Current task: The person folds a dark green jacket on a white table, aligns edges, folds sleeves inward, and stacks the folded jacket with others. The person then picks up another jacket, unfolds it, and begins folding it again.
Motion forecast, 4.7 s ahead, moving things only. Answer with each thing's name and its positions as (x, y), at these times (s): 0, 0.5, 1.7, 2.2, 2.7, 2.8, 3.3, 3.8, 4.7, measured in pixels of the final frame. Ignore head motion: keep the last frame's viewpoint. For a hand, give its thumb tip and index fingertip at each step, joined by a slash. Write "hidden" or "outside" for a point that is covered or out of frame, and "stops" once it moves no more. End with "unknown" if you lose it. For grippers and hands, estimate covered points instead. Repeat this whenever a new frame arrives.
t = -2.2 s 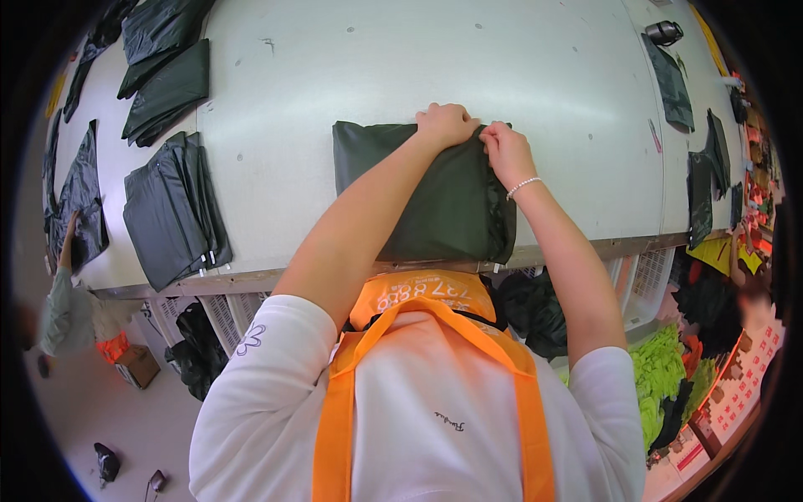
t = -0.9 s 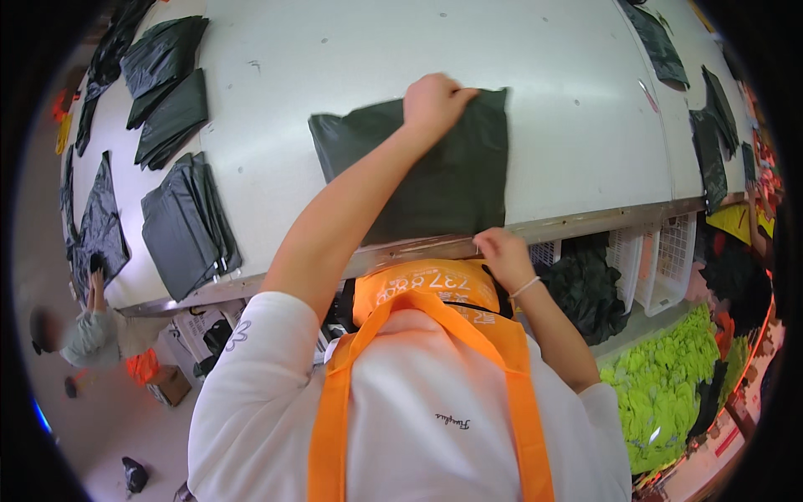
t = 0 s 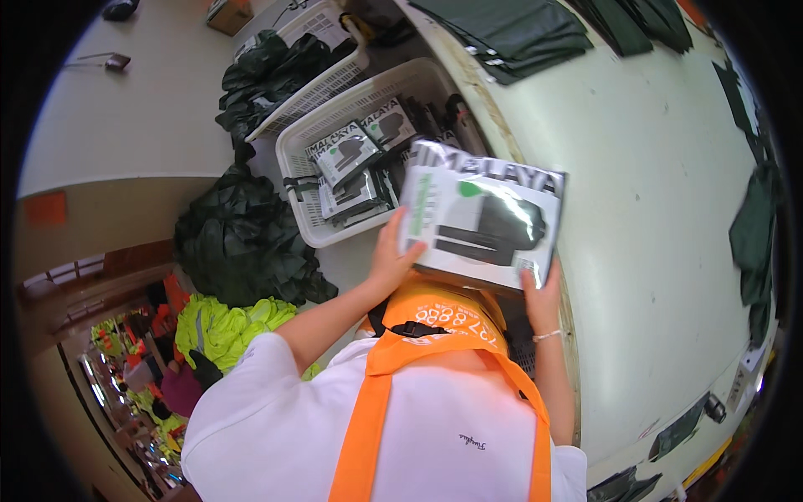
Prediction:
printed plastic jacket package: (483, 216) (429, 156) (429, 156) (429, 156) (429, 156) (429, 156) (429, 156) (429, 156) hidden
dark green hooded rain jacket: hidden hidden (467, 390) (495, 440) outside outside (566, 472) (588, 430) (545, 406)
left hand: (423, 247)/(401, 209) (381, 197)/(373, 189) (583, 384)/(606, 391) (570, 398)/(592, 406) (534, 456)/(553, 450) (528, 475)/(558, 468) (673, 484)/(671, 463) outside (486, 446)/(515, 421)
right hand: (526, 269)/(546, 255) (450, 249)/(465, 241) (498, 395)/(502, 399) (497, 444)/(488, 439) outside outside outside (612, 417)/(621, 409) (488, 451)/(501, 452)

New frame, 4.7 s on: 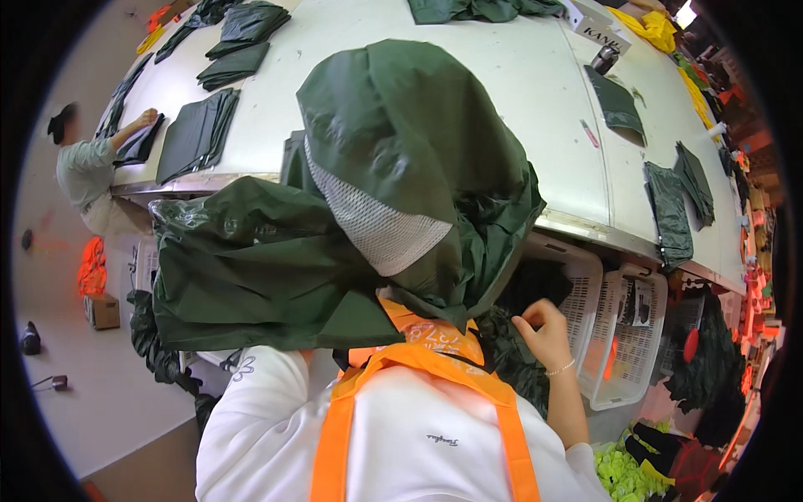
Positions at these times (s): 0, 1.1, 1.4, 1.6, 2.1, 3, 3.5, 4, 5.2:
dark green hooded rain jacket: (376, 207) (511, 264) (412, 267) (372, 138) (445, 112) (434, 147) (412, 130) (417, 108) (421, 102)
left hand: (411, 297)/(404, 254) (400, 140)/(407, 130) (249, 158)/(249, 158) (190, 62)/(192, 54) (380, 37)/(364, 40) (383, 69)/(368, 75) (391, 146)/(371, 151) (412, 122)/(415, 145) (440, 101)/(437, 100)
right hand: (506, 327)/(517, 312) (715, 437)/(720, 421) (739, 385)/(729, 383) (725, 192)/(728, 187) (527, 68)/(537, 78) (448, 117)/(453, 125) (437, 129)/(447, 130) (491, 64)/(486, 63) (426, 128)/(425, 135)

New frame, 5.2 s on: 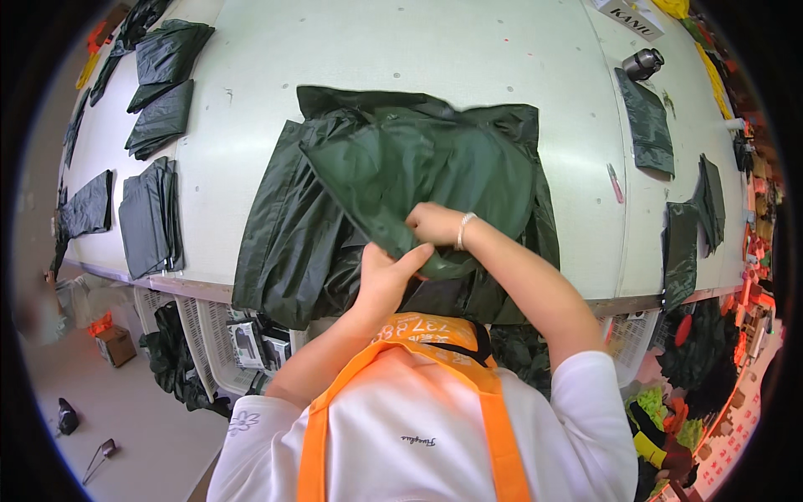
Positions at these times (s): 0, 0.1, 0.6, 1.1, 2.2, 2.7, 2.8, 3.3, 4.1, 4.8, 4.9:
dark green hooded rain jacket: (401, 207) (399, 210) (400, 213) (396, 223) (393, 214) stops
left hand: (430, 247)/(426, 237) (458, 244)/(452, 231) (355, 215)/(342, 177) (351, 194)/(352, 179) (353, 158)/(338, 155) (353, 172)/(343, 141) (400, 221)/(398, 184) (304, 173)/(301, 169) (425, 199)/(434, 173) (411, 235)/(420, 212) (400, 235)/(409, 218)
right hand: (412, 229)/(410, 231) (407, 233)/(404, 231) (521, 235)/(518, 209) (514, 219)/(514, 213) (410, 255)/(424, 224) (400, 260)/(408, 238) (421, 214)/(432, 182) (506, 178)/(513, 177) (427, 226)/(424, 202) (429, 202)/(443, 204) (428, 204)/(440, 192)

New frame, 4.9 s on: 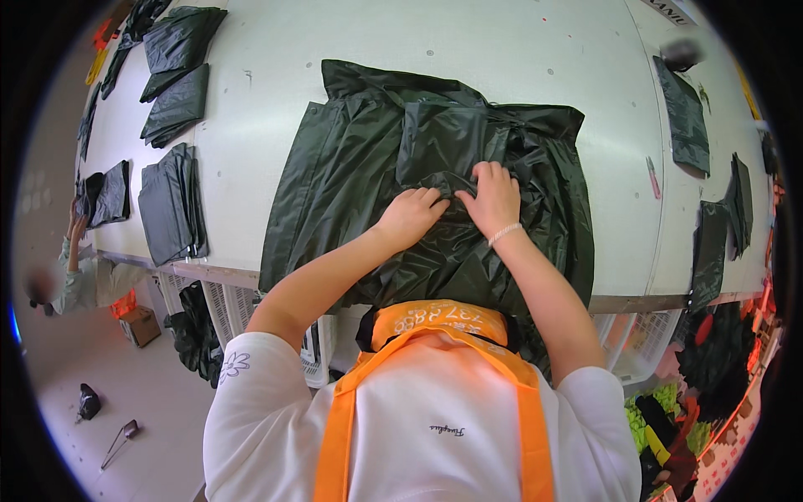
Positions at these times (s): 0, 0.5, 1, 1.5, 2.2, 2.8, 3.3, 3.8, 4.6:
dark green hooded rain jacket: (430, 198) (431, 203) (437, 204) (426, 204) (443, 198) (441, 193) (436, 191) (448, 190) (467, 192)
left hand: (435, 221)/(444, 204) (445, 204)/(449, 186) (445, 165)/(445, 148) (448, 148)/(442, 137) (449, 102)/(452, 86) (449, 97)/(449, 92) (486, 135)/(491, 109) (513, 139)/(510, 113) (544, 130)/(530, 113)
right hand: (465, 190)/(477, 177) (458, 177)/(462, 177) (457, 153)/(465, 152) (461, 140)/(460, 139) (458, 137)/(459, 129) (472, 120)/(481, 114) (495, 106)/(488, 90) (520, 119)/(518, 105) (548, 121)/(549, 113)

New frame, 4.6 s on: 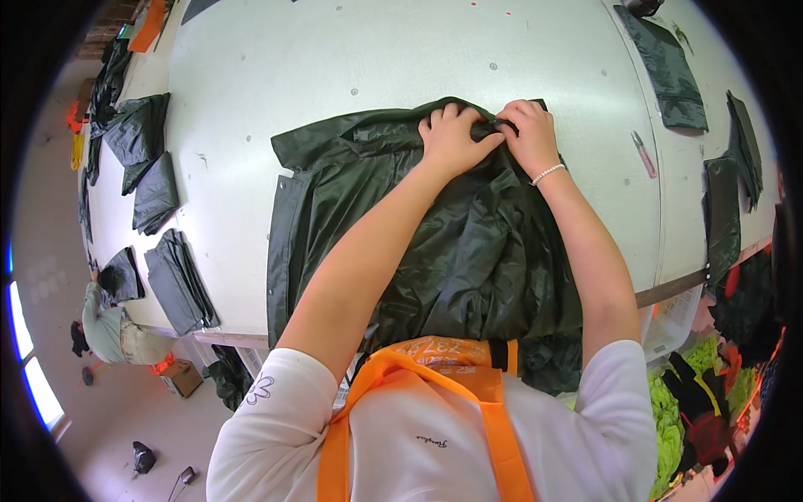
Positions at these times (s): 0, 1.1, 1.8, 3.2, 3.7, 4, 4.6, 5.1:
dark green hooded rain jacket: (429, 232) (439, 223) (434, 229) (336, 285) (322, 300) (318, 307) stops
pink thread snips: (644, 154) (644, 154) (641, 149) (282, 209) (260, 224) (262, 223) (255, 230) (240, 237)
left hand: (497, 141)/(480, 124) (419, 127)/(413, 131) (306, 188)/(285, 187) (293, 219)/(278, 223) (277, 222)/(264, 224) (275, 224)/(260, 227) (276, 222)/(261, 223) (285, 217)/(268, 231)
right hand: (501, 127)/(500, 118) (512, 117)/(512, 113) (639, 155)/(646, 143) (295, 196)/(303, 192) (290, 211)/(281, 196) (293, 209)/(284, 197) (283, 216)/(282, 202) (271, 221)/(272, 212)

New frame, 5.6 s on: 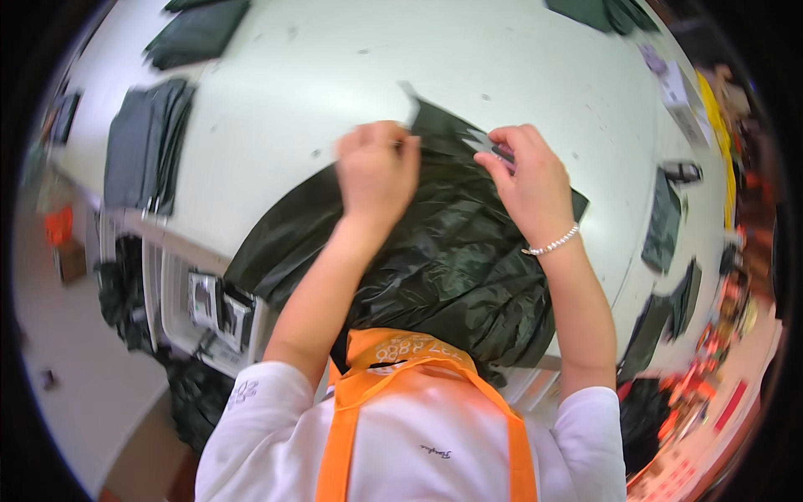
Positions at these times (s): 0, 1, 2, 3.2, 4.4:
dark green hooded rain jacket: (420, 245) (471, 245) (480, 485) (476, 221) (448, 184)
pink thread snips: (492, 149) (616, 298) (616, 298) (616, 298) (613, 292)
left hand: (411, 142)/(400, 135) (539, 244)/(527, 229) (442, 487)/(446, 478) (416, 291)/(412, 255) (403, 259)/(397, 235)
right hand: (482, 157)/(497, 146) (529, 268)/(519, 264) (554, 493)/(558, 489) (493, 307)/(520, 276) (604, 301)/(611, 296)

